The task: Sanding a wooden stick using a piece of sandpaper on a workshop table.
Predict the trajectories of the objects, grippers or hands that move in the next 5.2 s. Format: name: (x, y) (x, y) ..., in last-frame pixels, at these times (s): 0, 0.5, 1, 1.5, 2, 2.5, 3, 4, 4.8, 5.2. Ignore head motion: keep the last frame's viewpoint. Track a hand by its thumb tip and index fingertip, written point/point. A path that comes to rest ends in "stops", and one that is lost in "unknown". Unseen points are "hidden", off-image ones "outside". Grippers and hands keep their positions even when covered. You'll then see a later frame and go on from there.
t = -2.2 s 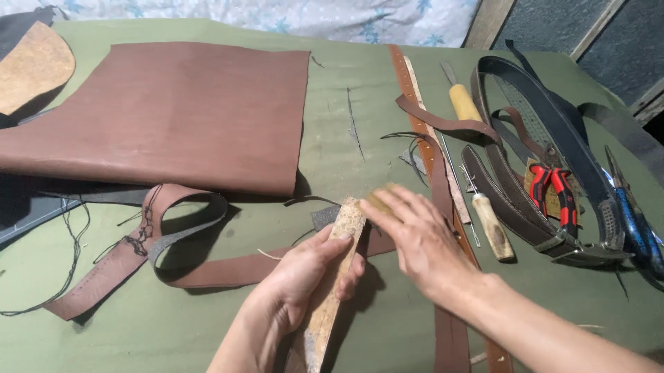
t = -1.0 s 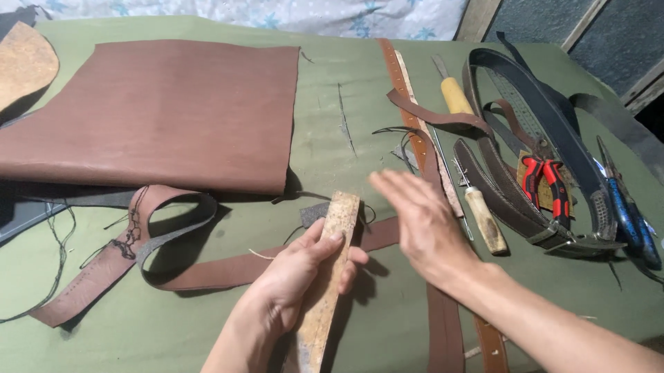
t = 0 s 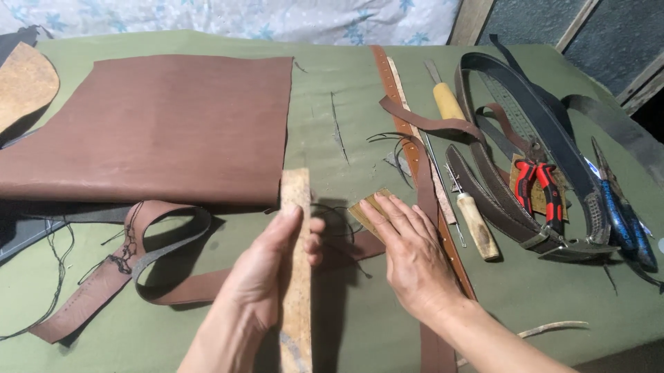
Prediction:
pale flat wooden stick: (297, 269) (328, 292) (333, 296) (330, 295) (330, 294) (328, 294) (325, 297) (323, 298) stops
yellow-brown sandpaper piece: (375, 211) (383, 210) (375, 205) (373, 204) (374, 203) (361, 205) (355, 211) (366, 206) (359, 208) (342, 224)
left hand: (298, 208)/(307, 206) (342, 247)/(354, 232) (348, 258)/(363, 229) (349, 254)/(359, 222) (345, 255)/(361, 225) (348, 257)/(353, 239) (346, 258)/(360, 226) (343, 265)/(358, 234) (341, 265)/(356, 233) (344, 264)/(348, 280)
right hand: (397, 242)/(364, 204) (400, 242)/(373, 196) (385, 234)/(350, 198) (399, 232)/(346, 196) (395, 227)/(347, 196) (405, 238)/(338, 202) (404, 250)/(331, 216) (412, 235)/(342, 208) (408, 235)/(342, 210) (378, 254)/(323, 234)

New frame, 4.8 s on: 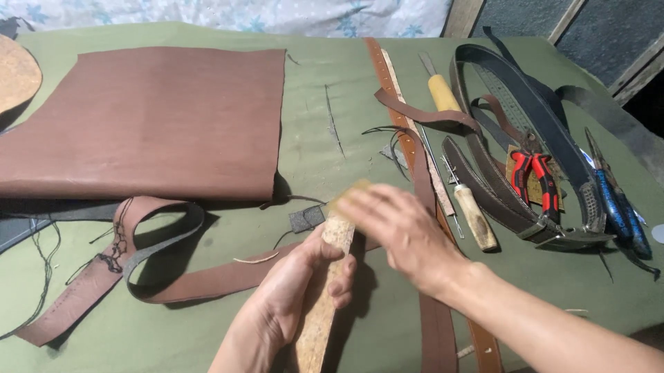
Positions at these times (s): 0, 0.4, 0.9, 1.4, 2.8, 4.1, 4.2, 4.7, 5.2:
yellow-brown sandpaper piece: (357, 201) (339, 217) (362, 198) (367, 197) (356, 202) (336, 217) (358, 195) (349, 205) (342, 216)
left hand: (339, 258)/(354, 226) (343, 257)/(347, 273) (340, 262)/(349, 237) (341, 262)/(362, 219) (340, 262)/(358, 234) (337, 257)/(353, 235) (337, 260)/(352, 241) (337, 261)/(353, 238) (339, 256)/(347, 249)
right hand: (407, 227)/(340, 202) (376, 246)/(320, 228) (403, 225)/(339, 199) (415, 232)/(342, 207) (399, 235)/(338, 213) (386, 256)/(317, 231) (402, 225)/(340, 202) (404, 240)/(330, 223) (393, 259)/(323, 235)

